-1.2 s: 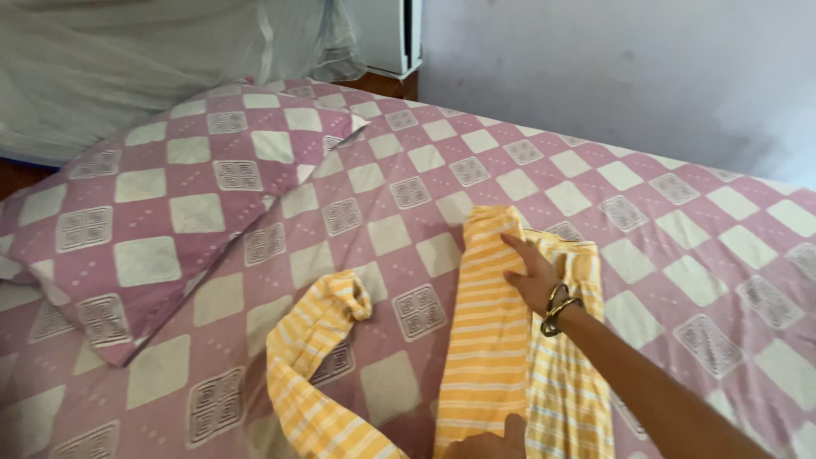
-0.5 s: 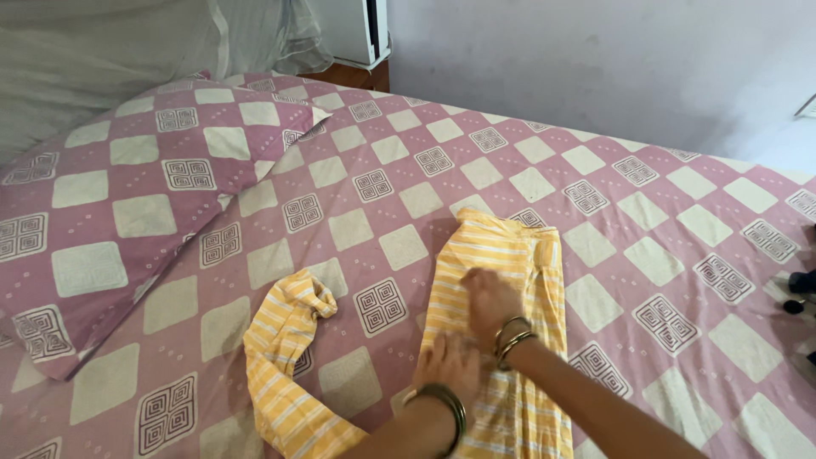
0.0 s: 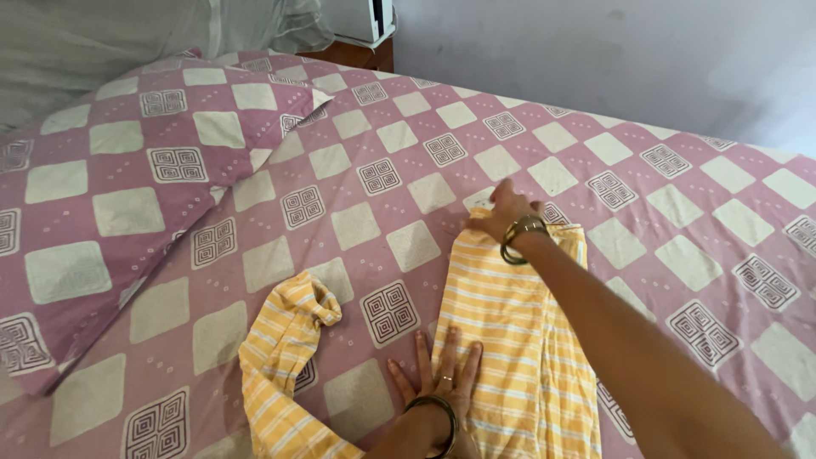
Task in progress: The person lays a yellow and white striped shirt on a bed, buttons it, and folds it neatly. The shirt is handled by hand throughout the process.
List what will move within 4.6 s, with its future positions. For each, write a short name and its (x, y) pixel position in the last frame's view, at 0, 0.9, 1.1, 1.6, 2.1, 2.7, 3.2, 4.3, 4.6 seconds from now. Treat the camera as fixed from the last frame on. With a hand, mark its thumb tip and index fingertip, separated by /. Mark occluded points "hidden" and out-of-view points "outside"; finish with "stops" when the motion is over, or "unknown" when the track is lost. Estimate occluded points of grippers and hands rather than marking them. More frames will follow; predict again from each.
yellow and white striped shirt: (504, 370) (511, 373) (512, 380) (497, 401) outside outside outside outside outside
left hand: (460, 433)/(475, 345) (480, 454)/(474, 347) outside/(466, 356) (411, 409)/(408, 378) outside outside outside outside outside
right hand: (468, 228)/(496, 203) (449, 274)/(456, 238) (440, 325)/(447, 285) (436, 368)/(437, 320) outside outside outside outside outside

